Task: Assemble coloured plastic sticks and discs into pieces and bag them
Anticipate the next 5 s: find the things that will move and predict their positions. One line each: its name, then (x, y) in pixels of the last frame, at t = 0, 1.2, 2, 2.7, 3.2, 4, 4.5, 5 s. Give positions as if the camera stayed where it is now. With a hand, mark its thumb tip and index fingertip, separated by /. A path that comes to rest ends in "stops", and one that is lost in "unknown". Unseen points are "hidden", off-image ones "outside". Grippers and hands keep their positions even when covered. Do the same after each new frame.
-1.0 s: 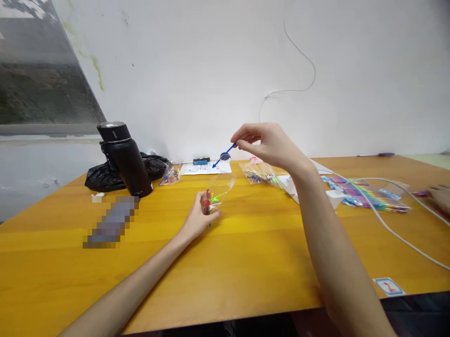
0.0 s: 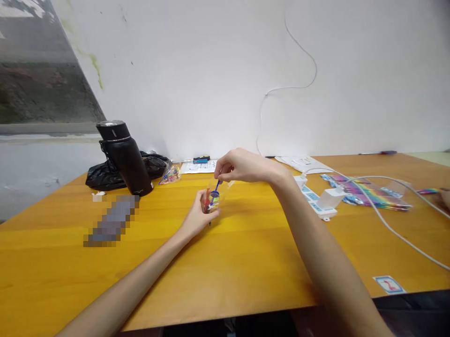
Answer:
blue plastic stick with disc: (214, 195) (212, 199) (221, 204) (229, 210) (229, 215) (230, 221) (224, 228) (222, 227)
clear zip bag of coloured pieces: (211, 202) (212, 199) (215, 198) (220, 206) (221, 213) (221, 216) (215, 222) (214, 220)
left hand: (221, 209)/(213, 195) (220, 202)/(207, 194) (225, 208)/(222, 200) (226, 208)/(223, 199) (223, 204)/(221, 194) (213, 194)/(213, 192) (216, 197)/(207, 196) (211, 193)/(209, 186)
right hand: (223, 178)/(219, 181) (219, 177)/(218, 180) (225, 159)/(217, 161) (231, 189)/(230, 194) (228, 192)/(229, 196) (232, 193)/(228, 195) (227, 197)/(236, 199) (227, 196)/(234, 194)

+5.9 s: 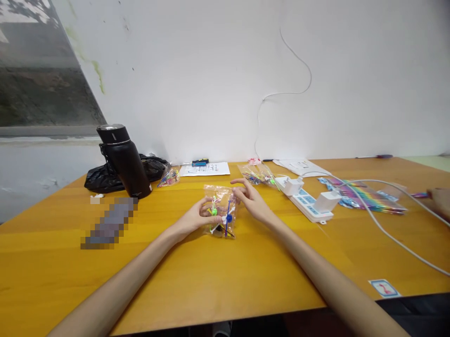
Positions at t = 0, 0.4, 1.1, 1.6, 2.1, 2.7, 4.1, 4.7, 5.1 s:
blue plastic stick with disc: (229, 218) (222, 201) hidden hidden hidden hidden hidden hidden hidden
clear zip bag of coloured pieces: (220, 213) (210, 197) (258, 178) (258, 181) stops
clear zip bag: (169, 176) (169, 176) (169, 176) (169, 176) (169, 176) (169, 176) (213, 205) (215, 198) (217, 203)
left hand: (222, 219)/(220, 202) (216, 203)/(213, 193) (207, 195)/(208, 197) (208, 197)/(209, 198) (208, 197)/(209, 198) (179, 188)/(177, 181) (207, 213)/(206, 194) (204, 207)/(202, 188) (207, 209)/(206, 192)
right hand: (235, 189)/(231, 185) (216, 211)/(214, 200) (260, 183)/(264, 178) (263, 188)/(273, 185) (262, 187)/(272, 182) (230, 208)/(224, 211) (225, 202)/(222, 192) (227, 204)/(222, 188) (229, 201)/(224, 198)

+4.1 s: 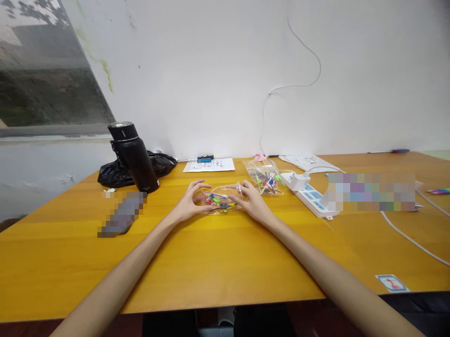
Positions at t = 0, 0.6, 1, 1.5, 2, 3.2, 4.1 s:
clear zip bag: (218, 199) (221, 193) (222, 197) (206, 189) (201, 187) (220, 200) (220, 202)
yellow plastic stick with disc: hidden hidden hidden (235, 188) (231, 209) stops
white plastic stick with disc: hidden hidden hidden (234, 183) (225, 200) hidden hidden
green plastic stick with disc: hidden hidden hidden (201, 191) (196, 187) (214, 200) (215, 202)
black plastic stick with disc: hidden hidden hidden (209, 193) (204, 188) (222, 204) hidden
blue plastic stick with disc: hidden hidden hidden hidden (191, 184) (211, 192) hidden
left hand: (213, 206)/(212, 189) (209, 200)/(208, 183) (212, 203)/(212, 187) (197, 187)/(196, 181) (191, 183)/(191, 178) (210, 196)/(213, 187) (213, 207)/(215, 189)
right hand: (230, 196)/(226, 187) (231, 198)/(227, 183) (234, 196)/(229, 193) (242, 183)/(240, 183) (232, 203)/(230, 203) (227, 211)/(216, 198) (226, 208)/(218, 199)

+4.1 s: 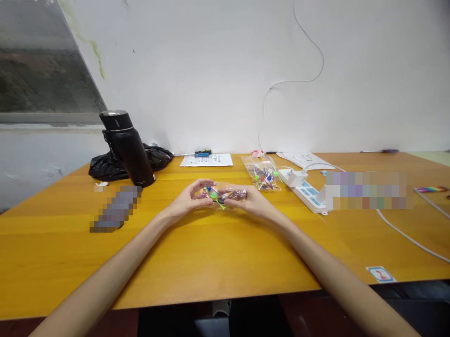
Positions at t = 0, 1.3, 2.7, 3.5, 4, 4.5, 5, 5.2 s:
clear zip bag: (221, 197) (212, 190) (212, 185) (222, 196) (217, 192) (197, 179) (197, 180) (206, 181)
green plastic stick with disc: (214, 197) (226, 190) (232, 200) stops
blue plastic stick with disc: hidden (219, 184) (230, 191) hidden hidden (224, 189) stops
red plastic stick with disc: hidden (206, 188) (205, 187) (214, 197) (216, 194) (239, 176) (225, 205) (225, 205)
left hand: (213, 201)/(215, 184) (205, 192)/(205, 175) (198, 191)/(202, 172) (208, 199)/(216, 180) (205, 195)/(211, 177) (188, 180)/(190, 169) (188, 180)/(188, 168) (194, 184)/(195, 169)
right hand: (225, 203)/(218, 194) (233, 185)/(225, 184) (237, 184)/(229, 183) (230, 209)/(214, 209) (232, 196)/(223, 195) (254, 168)/(249, 176) (236, 186)/(238, 194) (235, 183)/(232, 185)

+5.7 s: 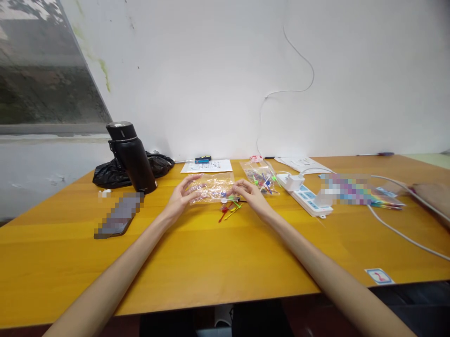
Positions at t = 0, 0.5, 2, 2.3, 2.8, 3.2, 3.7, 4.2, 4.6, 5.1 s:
clear zip bag: (211, 188) (211, 188) (226, 185) (227, 187) (225, 195) (226, 194) (222, 195) (223, 197) (222, 193) (210, 183)
left hand: (202, 193)/(202, 177) (202, 193)/(202, 178) (201, 188)/(209, 182) (210, 198)/(211, 195) (203, 190)/(204, 192) (203, 190)/(203, 194) (198, 185)/(198, 189) (221, 220)/(217, 183) (216, 211)/(210, 180) (205, 198)/(195, 174)
right hand: (234, 186)/(234, 190) (237, 186)/(235, 179) (238, 184)/(237, 185) (241, 180)/(240, 183) (236, 184)/(234, 185) (238, 183)/(235, 185) (238, 183)/(235, 186) (237, 184)/(234, 186) (240, 181)/(235, 184) (253, 174)/(245, 174)

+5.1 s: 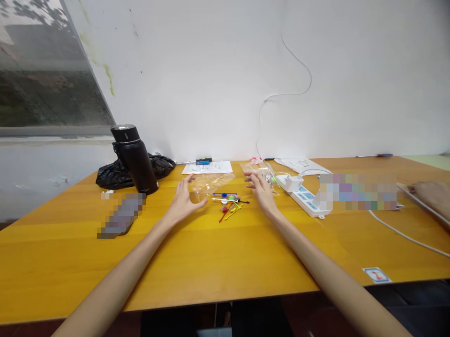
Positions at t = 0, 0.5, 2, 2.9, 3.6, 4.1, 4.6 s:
clear zip bag: (210, 183) (173, 182) stops
black plastic stick with disc: (238, 200) (238, 200) (234, 204) (235, 211) stops
blue plastic stick with disc: (224, 195) (224, 195) (223, 197) (221, 200) (223, 192) (213, 192) (206, 189)
left hand: (205, 199)/(196, 175) (182, 189)/(162, 181) (207, 204)/(214, 201) (206, 205)/(214, 203) (209, 201)/(210, 200) (211, 194)/(214, 192) (203, 188)/(206, 190)
right hand: (252, 175)/(244, 175) (239, 187)/(234, 190) (235, 198)/(231, 197) (232, 199)/(230, 198) (234, 191)/(233, 191) (224, 198)/(222, 196) (215, 212)/(211, 204)

